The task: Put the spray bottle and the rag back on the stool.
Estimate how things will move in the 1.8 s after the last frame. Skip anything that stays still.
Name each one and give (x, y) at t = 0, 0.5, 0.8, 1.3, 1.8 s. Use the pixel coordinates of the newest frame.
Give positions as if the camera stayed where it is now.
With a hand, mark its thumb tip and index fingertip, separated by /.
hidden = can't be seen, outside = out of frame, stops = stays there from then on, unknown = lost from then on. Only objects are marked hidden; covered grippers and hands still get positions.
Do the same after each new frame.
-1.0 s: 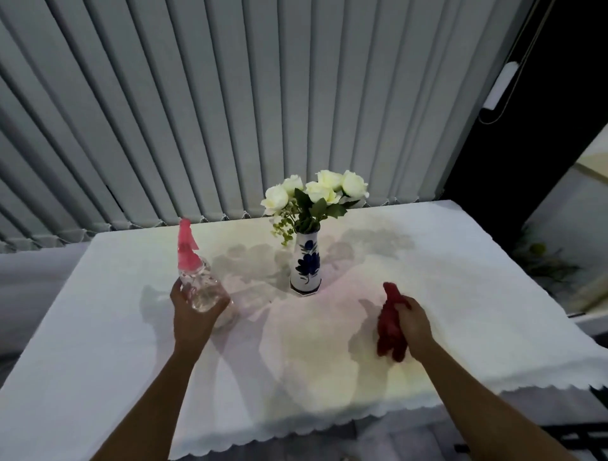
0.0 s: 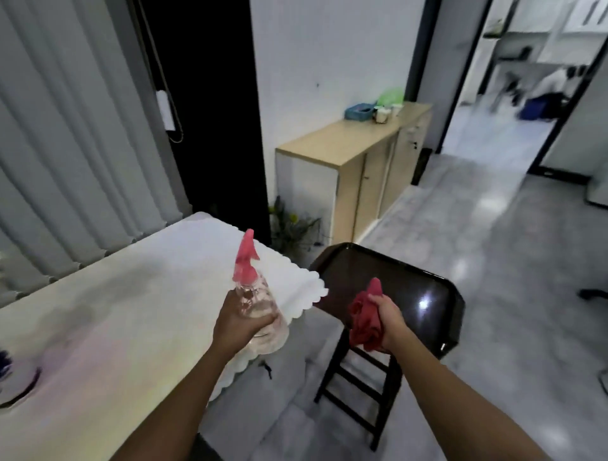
clear spray bottle with pink nozzle: (256, 298) (362, 281) (374, 262) stops
red rag: (367, 317) (435, 317) (417, 295) (402, 299) (404, 290)
left hand: (278, 317)/(261, 299) (376, 296)/(362, 286) (388, 275)/(370, 260) (385, 270)/(371, 253) (369, 287)/(348, 261)
right hand: (368, 298)/(365, 297) (440, 303)/(444, 293) (418, 289)/(420, 281) (406, 292)/(408, 283) (394, 291)/(409, 280)

